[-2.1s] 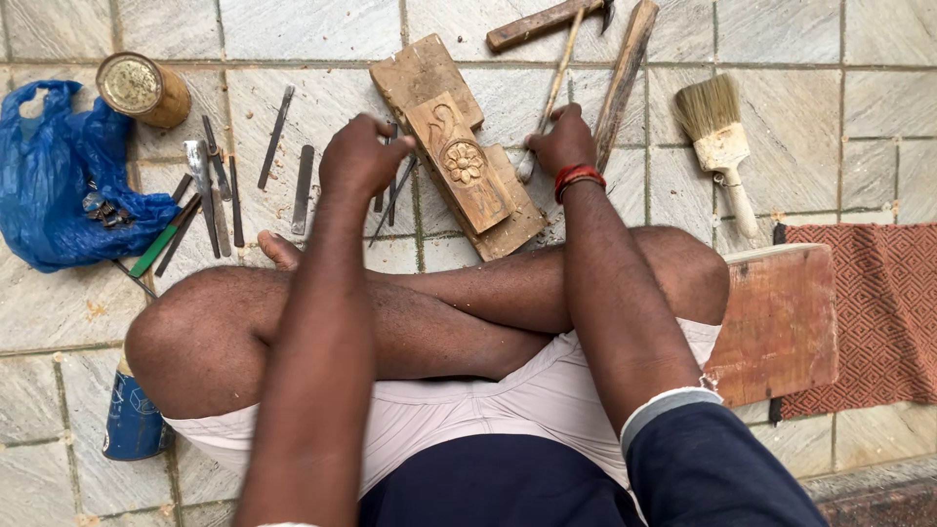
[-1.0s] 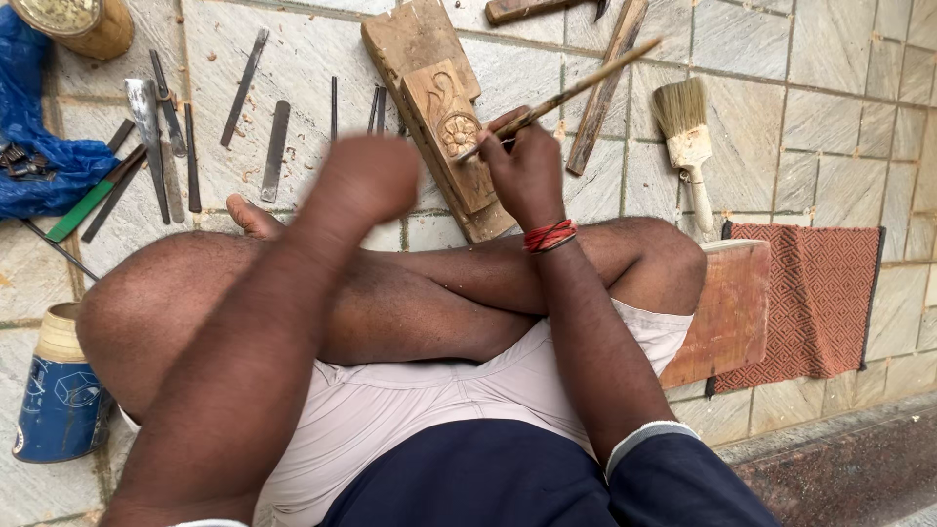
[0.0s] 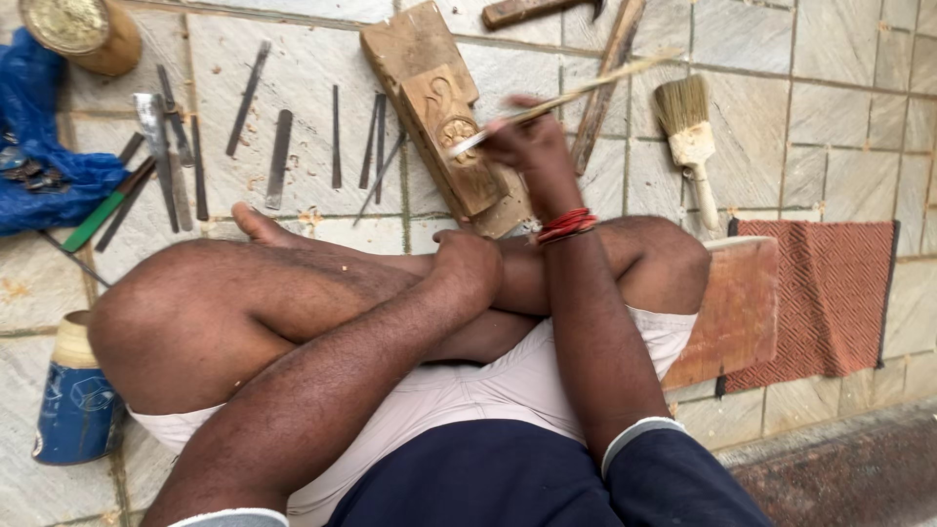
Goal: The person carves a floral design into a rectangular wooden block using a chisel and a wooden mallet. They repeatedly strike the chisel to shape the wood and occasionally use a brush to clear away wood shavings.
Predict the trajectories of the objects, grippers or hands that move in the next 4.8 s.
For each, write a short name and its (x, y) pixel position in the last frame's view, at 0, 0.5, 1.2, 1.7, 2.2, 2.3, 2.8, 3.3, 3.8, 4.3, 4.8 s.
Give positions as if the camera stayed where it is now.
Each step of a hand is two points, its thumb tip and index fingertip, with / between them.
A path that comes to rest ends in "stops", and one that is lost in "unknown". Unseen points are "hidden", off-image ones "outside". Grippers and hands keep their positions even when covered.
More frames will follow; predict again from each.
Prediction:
long thin paintbrush: (564, 100) (577, 79) (553, 80) stops
slender metal carving tool: (381, 176) (381, 176) (367, 208) (388, 75) (516, 113) (524, 114) (519, 140) (510, 141) (512, 151) (502, 142) (486, 157)
left hand: (483, 273)/(477, 253) (358, 116)/(359, 118) (372, 178)/(347, 168) (390, 111)/(366, 127) (499, 132)/(485, 123) (474, 149)/(451, 122) (473, 232)/(453, 193) stops
right hand: (498, 125)/(513, 104) (542, 129)/(563, 135) (553, 101)/(558, 104) (543, 105)/(538, 106) (480, 143)/(485, 138) (486, 139)/(492, 138) (482, 142)/(493, 146) (478, 141)/(490, 143) (481, 149)/(496, 151) (476, 143)/(485, 145) (474, 150)/(480, 149)

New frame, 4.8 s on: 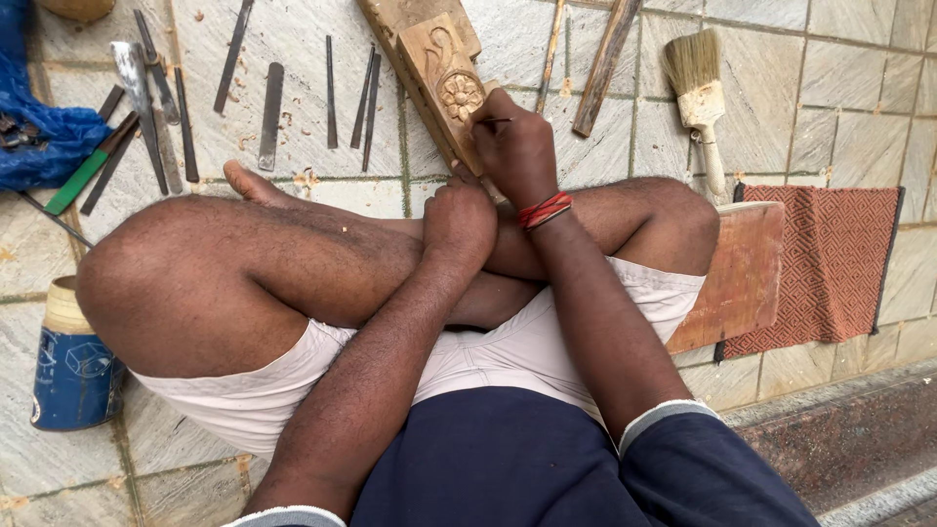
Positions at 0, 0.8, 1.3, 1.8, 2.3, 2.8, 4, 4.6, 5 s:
slender metal carving tool: (495, 122) (504, 120) (554, 84) (540, 94) (529, 105) (543, 107) (617, 44) (555, 44) (555, 44)
right hand: (478, 116)/(485, 115) (478, 125)/(488, 123) (493, 103)/(505, 109) (488, 111)/(495, 113) (486, 113)/(493, 117) (488, 112)/(499, 117) (552, 82)/(571, 53) (709, 103)/(711, 105) (689, 141)/(685, 134)

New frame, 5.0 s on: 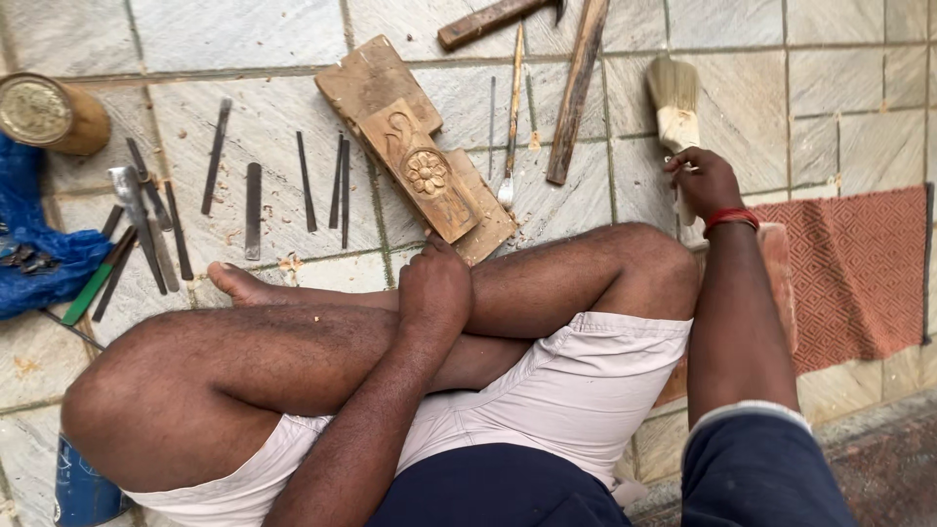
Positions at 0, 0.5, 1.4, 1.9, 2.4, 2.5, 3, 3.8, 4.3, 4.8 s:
wide white-handled paintbrush: (678, 127) (617, 105) (464, 150) (485, 164) (506, 162) (452, 181) (493, 150) (638, 161) (646, 171) (646, 171)
wooden block with carved flower: (420, 171) (420, 171) (420, 171) (420, 171) (420, 171) (420, 171) (420, 171) (420, 171) (404, 177) (385, 173)
notched wooden base plank: (411, 152) (411, 152) (411, 152) (411, 152) (411, 152) (411, 152) (411, 152) (411, 152) (394, 158) (377, 155)
left hand: (453, 267)/(429, 235) (448, 267)/(429, 233) (454, 268)/(444, 260) (454, 261)/(441, 242) (454, 261)/(436, 238) (454, 264)/(442, 254) (453, 268)/(447, 264) (499, 251)/(486, 241) (496, 249)/(475, 255) (479, 241)/(460, 251)
right hand: (673, 170)/(669, 163) (613, 159)/(621, 125) (463, 157)/(493, 89) (479, 161)/(512, 106) (501, 151)/(535, 101) (452, 180)/(474, 128) (504, 146)/(523, 117) (638, 161)/(647, 167) (573, 112)/(578, 110) (486, 132)/(491, 119)

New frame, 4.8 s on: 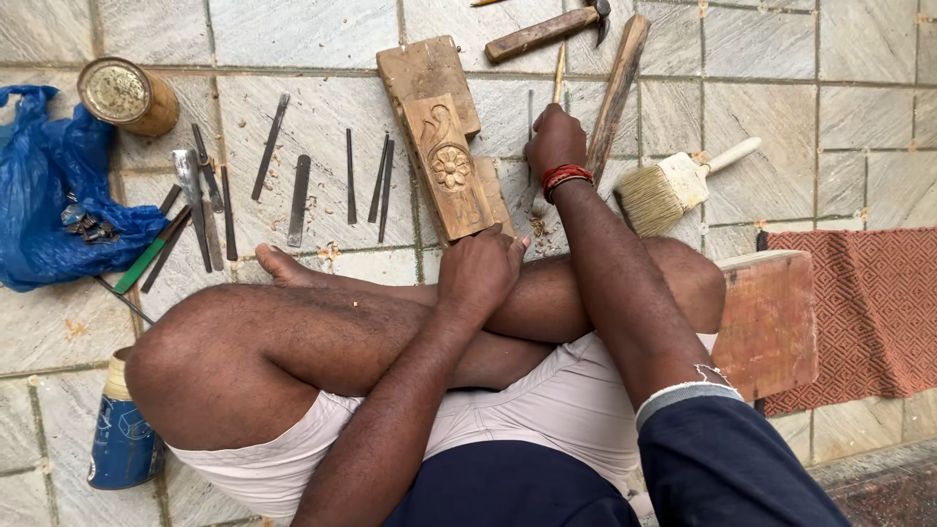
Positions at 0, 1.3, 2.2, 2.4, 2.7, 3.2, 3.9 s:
slender metal carving tool: (530, 124) (498, 170) (302, 142) (302, 138) (333, 159) stops
notched wooden base plank: (442, 149) (443, 148) (453, 155) (452, 151) (452, 149) (461, 157) (461, 157)
dark narrow metal chisel: (350, 176) (350, 176) (350, 176) (350, 176) (347, 167) (461, 158) (489, 161)
flat wooden mallet stick: (615, 100) (615, 100) (615, 100) (615, 100) (615, 100) (615, 100) (641, 111)
left hand: (526, 237)/(505, 247) (471, 219)/(467, 213) (306, 165)/(295, 165) (334, 180)/(310, 178) (335, 174)/(312, 174) (436, 162)/(423, 151) (439, 161)/(431, 152)
right hand: (535, 139)/(541, 128) (470, 194)/(461, 192) (475, 252)/(498, 249) (465, 253)/(492, 256) (464, 256)/(490, 253) (592, 146)/(625, 155) (611, 100)/(615, 94)

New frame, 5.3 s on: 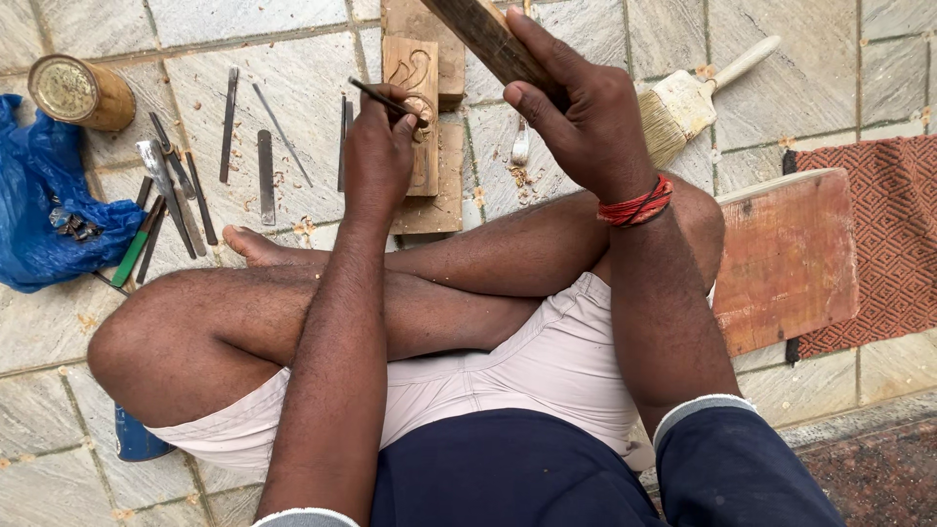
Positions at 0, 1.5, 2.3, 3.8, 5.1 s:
dark narrow metal chisel: (387, 101) (415, 104) (400, 89) (410, 95) (383, 88)
flat wooden mallet stick: (490, 41) (457, 56) (501, 39) (546, 59) (479, 38)
right hand: (507, 93)/(520, 16) (484, 121)/(517, 44) (499, 99)/(525, 29) (535, 98)/(582, 31) (491, 108)/(507, 30)

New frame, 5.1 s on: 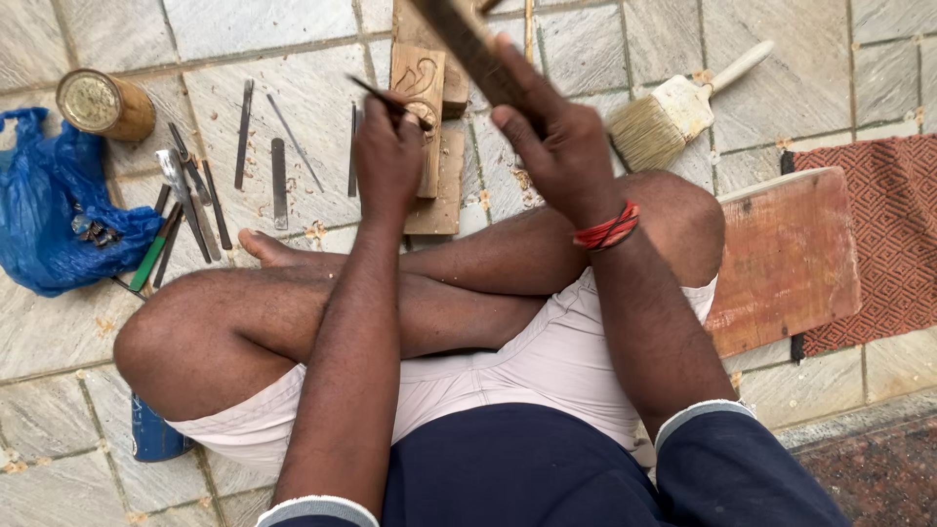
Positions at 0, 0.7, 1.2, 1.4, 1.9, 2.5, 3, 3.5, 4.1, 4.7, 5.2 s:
dark narrow metal chisel: (388, 101) (398, 109) (401, 115) (404, 116) (391, 114) (402, 116) (406, 115) (283, 104) (317, 122) stops
flat wooden mallet stick: (471, 47) (499, 66) (422, 69) (445, 63) (468, 73) (408, 72) (370, 73) outside outside outside outside
left hand: (406, 116)/(394, 101) (415, 131)/(410, 113) (414, 140)/(393, 102) (416, 143)/(394, 104) (412, 129)/(405, 111) (417, 136)/(392, 107) (422, 133)/(401, 103) (337, 124)/(320, 120) (173, 120)/(165, 126) (150, 143)/(140, 144) (158, 143)/(142, 148)
right hand: (489, 115)/(501, 42) (503, 113)/(531, 44) (466, 132)/(463, 78) (455, 137)/(446, 85) (485, 125)/(503, 60) (458, 140)/(452, 76) (465, 140)/(443, 96) (543, 77)/(572, 22) (548, 80)/(575, 25) (559, 73)/(581, 24) (556, 71)/(580, 27)

